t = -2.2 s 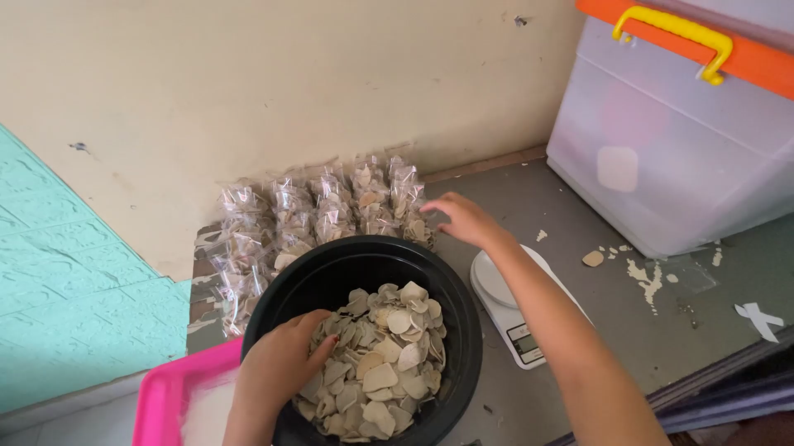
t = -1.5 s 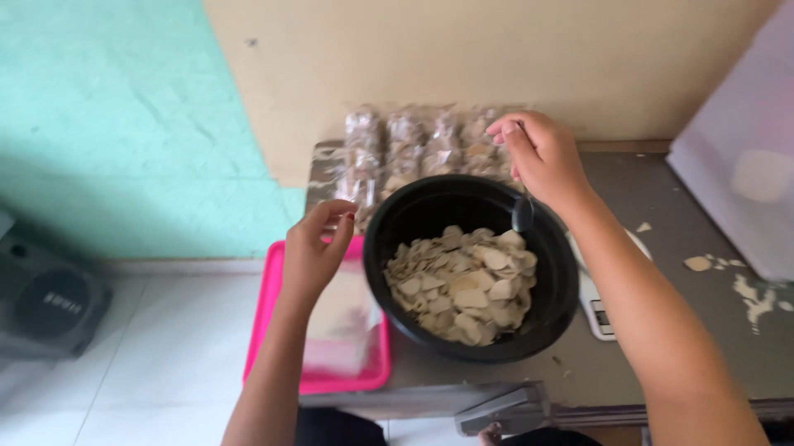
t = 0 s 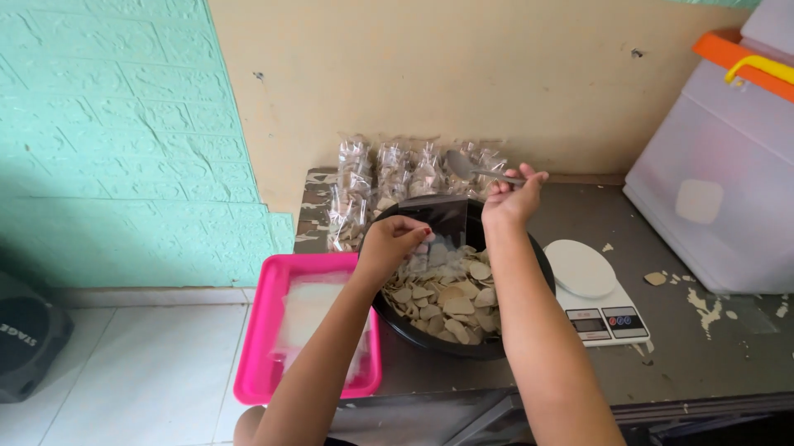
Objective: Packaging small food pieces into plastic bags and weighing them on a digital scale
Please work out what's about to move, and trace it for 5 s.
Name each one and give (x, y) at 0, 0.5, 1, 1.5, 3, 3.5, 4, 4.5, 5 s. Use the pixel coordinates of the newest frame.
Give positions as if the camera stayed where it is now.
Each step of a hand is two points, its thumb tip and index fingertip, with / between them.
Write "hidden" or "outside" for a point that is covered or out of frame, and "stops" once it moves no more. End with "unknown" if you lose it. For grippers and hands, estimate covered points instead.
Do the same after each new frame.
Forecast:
metal spoon: (484, 171) (476, 181) (462, 203) (426, 201) (418, 198) (426, 211) (421, 199) (477, 188) (479, 197)
small clear plastic bag: (437, 235) (434, 243) (435, 244) (412, 206) (409, 220) (410, 222) (408, 218) (413, 221) (413, 225)
left hand: (427, 232)/(426, 230) (432, 238)/(427, 240) (433, 245)/(426, 247) (386, 211)/(390, 196) (368, 202)/(402, 203) (370, 205)/(398, 204) (366, 206)/(399, 203) (373, 210)/(399, 206) (372, 208)/(399, 206)
right hand: (546, 175)/(524, 168) (546, 162)/(518, 158) (520, 154)/(490, 162) (474, 161)/(455, 174) (475, 162)/(449, 173) (473, 162)/(450, 180) (477, 162)/(451, 177) (558, 163)/(527, 168) (475, 179)/(484, 185)

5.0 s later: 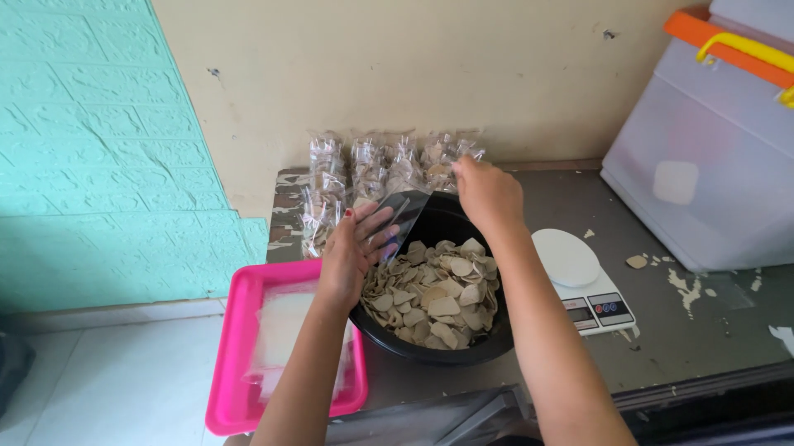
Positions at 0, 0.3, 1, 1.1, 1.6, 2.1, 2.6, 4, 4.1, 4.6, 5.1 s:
metal spoon: (460, 191) (461, 197) (464, 208) (458, 205) (435, 229) (428, 231) (426, 227) (464, 150) (465, 175) (440, 220) (433, 229)
small clear plastic bag: (392, 225) (390, 225) (382, 223) (382, 223) (385, 223) (371, 225) stops
left hand: (346, 210)/(376, 205) (340, 211)/(373, 204) (337, 215)/(367, 203) (336, 216)/(367, 204) (336, 218)/(366, 205) (331, 218)/(358, 202) stops
right hand: (455, 172)/(465, 177) (458, 200)/(461, 205) (490, 170)/(479, 174) (482, 174)/(469, 184) (464, 202)/(450, 212) (456, 208)/(440, 216) (457, 203)/(442, 211) (525, 110)/(502, 121) (524, 140)/(501, 151) (474, 178)/(459, 192) (441, 203)/(432, 220)

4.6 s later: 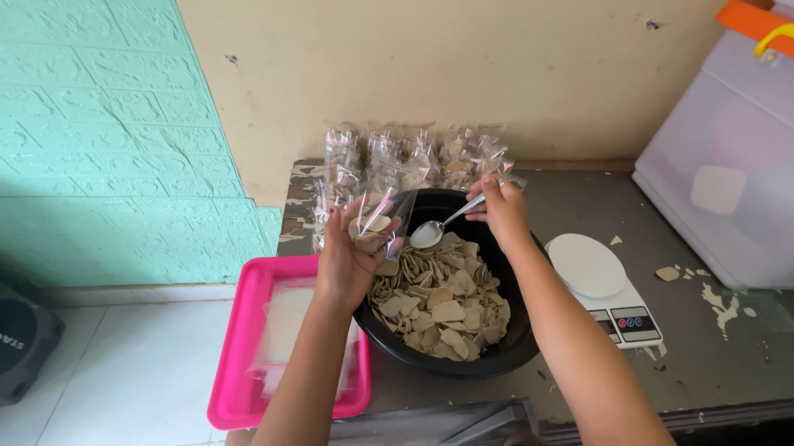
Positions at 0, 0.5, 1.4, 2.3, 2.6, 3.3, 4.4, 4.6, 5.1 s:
metal spoon: (452, 218) (444, 227) (441, 236) (449, 226) (483, 164) (466, 164) (423, 239) (429, 235) (433, 239)
small clear plastic bag: (378, 223) (379, 220) (378, 222) (377, 224) (380, 222) (375, 206) (365, 198) stops
left hand: (334, 211)/(367, 199) (334, 212)/(367, 199) (332, 213)/(366, 201) (335, 208)/(364, 196) (338, 208)/(367, 197) (317, 208)/(353, 191) stops
right hand: (490, 175)/(473, 190) (453, 200)/(443, 218) (461, 208)/(447, 221) (481, 196)/(467, 207) (527, 134)/(509, 146) (535, 132)/(510, 143) (422, 208)/(416, 224) (439, 207)/(429, 222) (440, 209)/(432, 225)

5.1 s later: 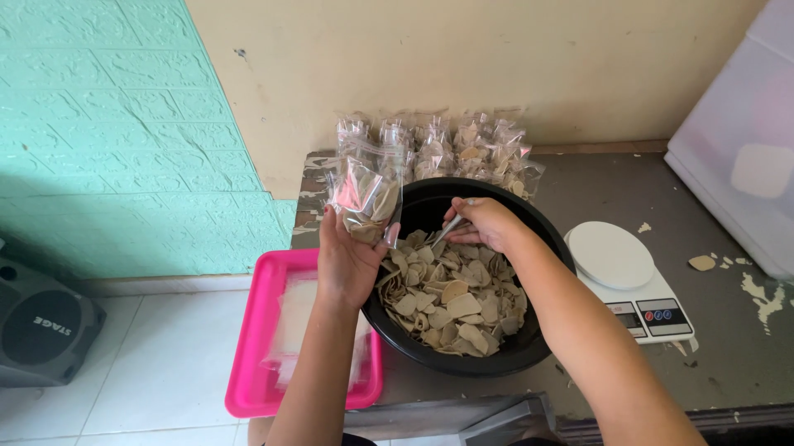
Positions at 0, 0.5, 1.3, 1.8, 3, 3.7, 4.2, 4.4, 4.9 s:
metal spoon: (445, 232) (446, 237) (448, 239) (449, 238) (447, 123) (422, 103) (412, 149) (416, 131) (457, 182)
small clear plastic bag: (368, 198) (368, 199) (370, 198) (369, 198) (385, 197) (364, 202) (374, 207) (368, 203) (353, 198)
left hand: (326, 204)/(359, 190) (326, 205)/(360, 191) (326, 207)/(360, 194) (326, 207)/(359, 192) (338, 198)/(379, 192) (334, 207)/(361, 188) (367, 212)/(375, 200) (351, 204)/(370, 193) (327, 209)/(348, 203)
right hand: (452, 200)/(444, 218) (458, 201)/(449, 218) (459, 203)/(451, 220) (463, 201)/(454, 217) (477, 61)/(464, 87) (471, 16)/(452, 50) (422, 83)/(413, 112) (459, 55)/(443, 82) (516, 132)/(489, 143)

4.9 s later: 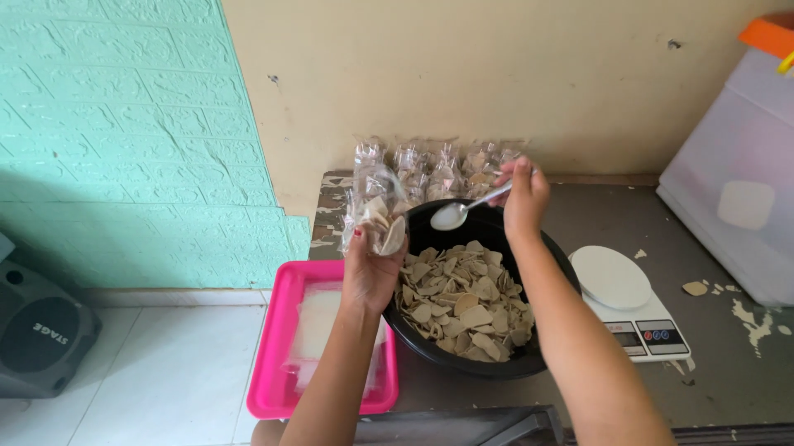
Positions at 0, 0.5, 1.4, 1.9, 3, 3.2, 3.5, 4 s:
metal spoon: (474, 203) (458, 232) (449, 237) (453, 230) (457, 234) stops
left hand: (358, 221)/(375, 218) (365, 218)/(377, 210) (378, 226)/(377, 214) stops
right hand: (530, 160)/(505, 169) (463, 188)/(459, 198) (473, 203)/(459, 213) (490, 194)/(472, 203) (473, 202)/(460, 217) (472, 207)/(459, 220) stops

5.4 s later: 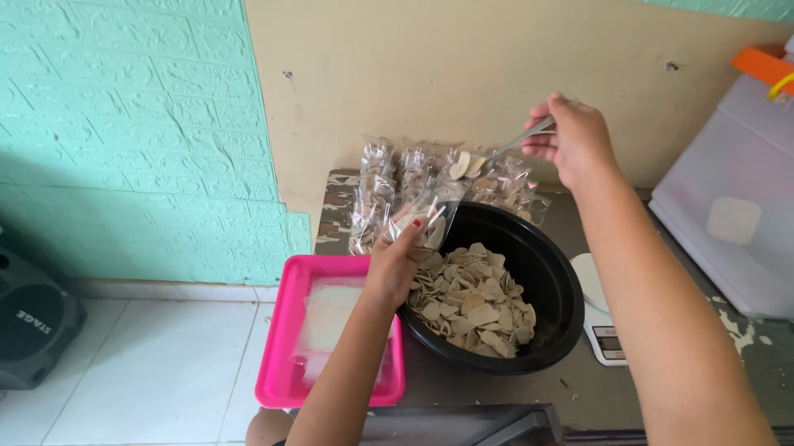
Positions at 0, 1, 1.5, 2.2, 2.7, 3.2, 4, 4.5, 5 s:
metal spoon: (509, 146) (565, 152) (496, 203) hidden hidden hidden hidden hidden hidden
small clear plastic bag: (422, 219) (424, 220) (454, 243) (652, 264) (605, 272) (612, 279) (612, 279) (611, 280) (622, 264)
left hand: (418, 234)/(414, 224) (410, 229)/(422, 204) (442, 239)/(448, 214) (479, 322)/(477, 294) (477, 316)/(477, 285) (463, 282)/(454, 257) (467, 288)/(457, 266) (468, 291)/(461, 269) (468, 292)/(467, 270)
right hand: (558, 93)/(536, 112) (619, 100)/(589, 108) (493, 241)/(494, 241) (674, 254)/(678, 255) (630, 276)/(632, 279) (651, 293)/(647, 292) (687, 283)/(669, 289) (631, 286)/(637, 294) (630, 261)/(629, 265)

